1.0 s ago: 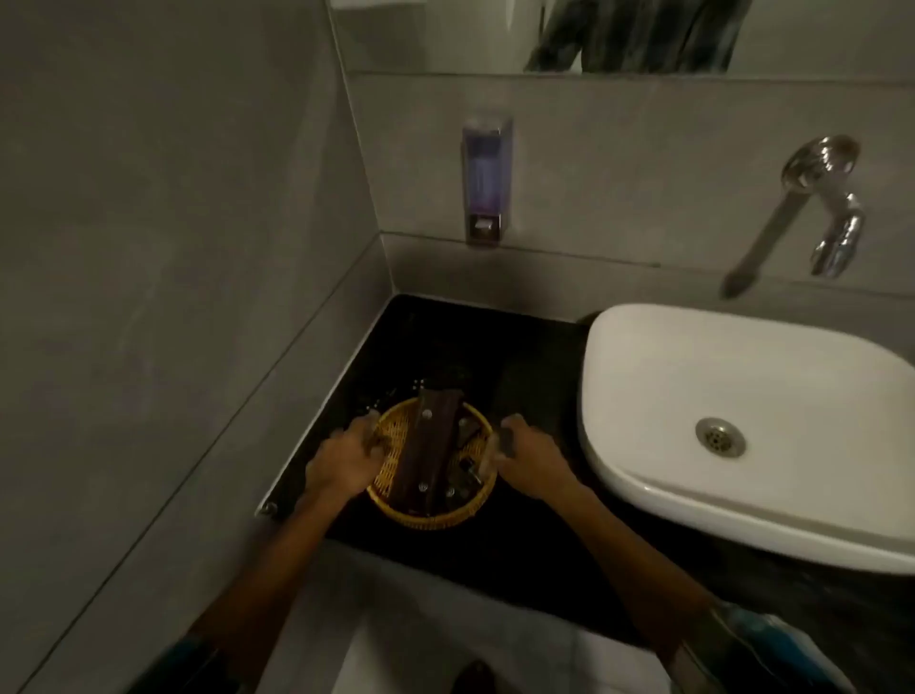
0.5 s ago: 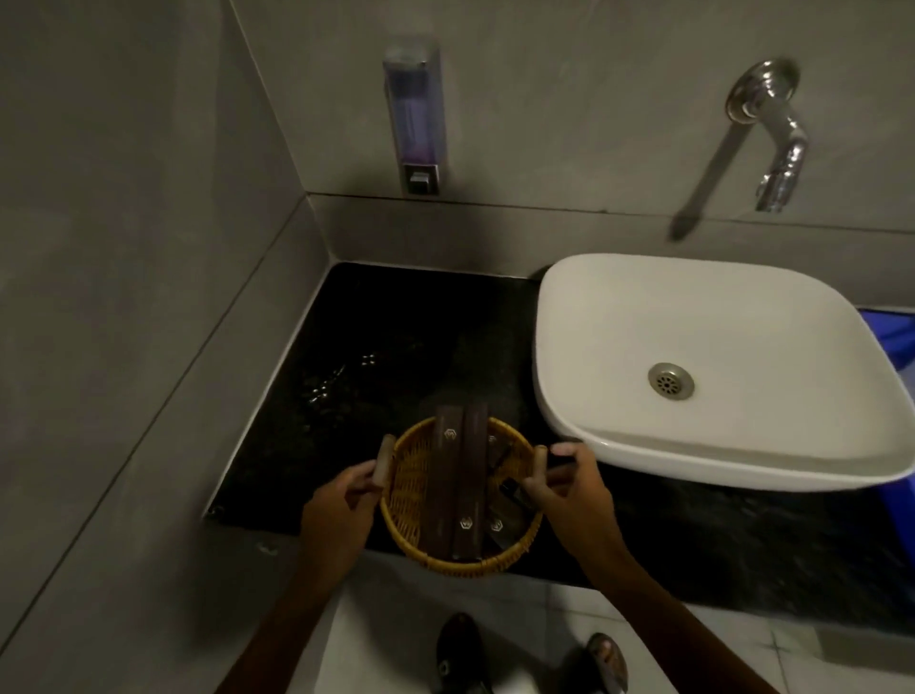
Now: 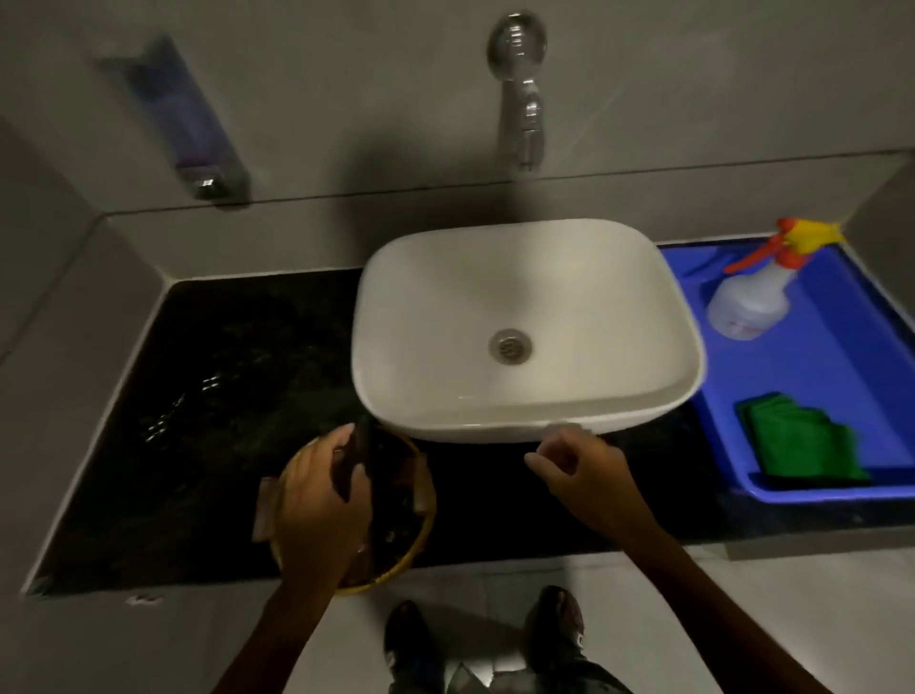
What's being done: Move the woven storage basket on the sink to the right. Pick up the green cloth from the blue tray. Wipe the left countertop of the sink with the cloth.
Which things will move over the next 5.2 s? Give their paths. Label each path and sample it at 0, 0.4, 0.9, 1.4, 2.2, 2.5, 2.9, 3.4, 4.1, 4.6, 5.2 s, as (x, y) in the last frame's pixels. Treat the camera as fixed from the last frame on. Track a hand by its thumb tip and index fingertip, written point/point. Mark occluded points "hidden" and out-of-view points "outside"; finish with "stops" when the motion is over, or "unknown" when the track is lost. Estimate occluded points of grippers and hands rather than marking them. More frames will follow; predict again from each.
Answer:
green cloth: (801, 441) (809, 433) (851, 400) (272, 426) (123, 439) (183, 369) (200, 434) (253, 374) (214, 448) (326, 329) (236, 328)
left hand: (354, 463)/(346, 435) (768, 464)/(772, 442) (790, 427)/(757, 386) (282, 431)/(269, 405) (183, 452)/(151, 428) (240, 388)/(225, 360) (237, 471)/(227, 424) (297, 405)/(292, 369) (191, 397)/(188, 372) (192, 396)/(189, 372) (186, 386)/(188, 370)
right hand: (527, 461)/(543, 468) (814, 446)/(858, 427) (820, 414)/(803, 395) (325, 426)/(335, 410) (308, 381)/(341, 344) (311, 380)/(339, 339) (312, 383)/(339, 341) (333, 368)/(336, 347) (234, 481)/(206, 439) (308, 345)/(333, 313) (269, 390)/(265, 349)

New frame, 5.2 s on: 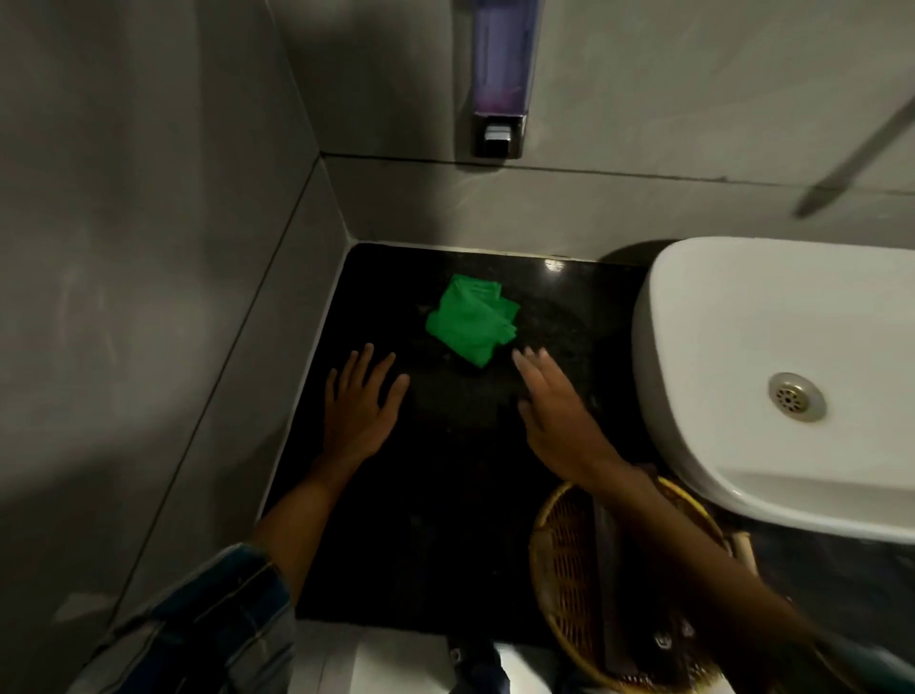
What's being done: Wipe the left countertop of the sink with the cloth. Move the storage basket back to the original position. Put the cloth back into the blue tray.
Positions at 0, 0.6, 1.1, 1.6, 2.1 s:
round woven basket with toiletries: (633, 584) (617, 568) (469, 477) stops
green cloth: (473, 319) (473, 319) (473, 319) (488, 322) (902, 373)
left hand: (400, 378)/(388, 354) (539, 548)/(529, 502) (393, 437)/(382, 417) (486, 306)/(465, 304) (906, 357)/(878, 343)
right hand: (524, 408)/(519, 354) (716, 582)/(729, 540) (550, 470)/(556, 446) (674, 459)/(688, 410) outside

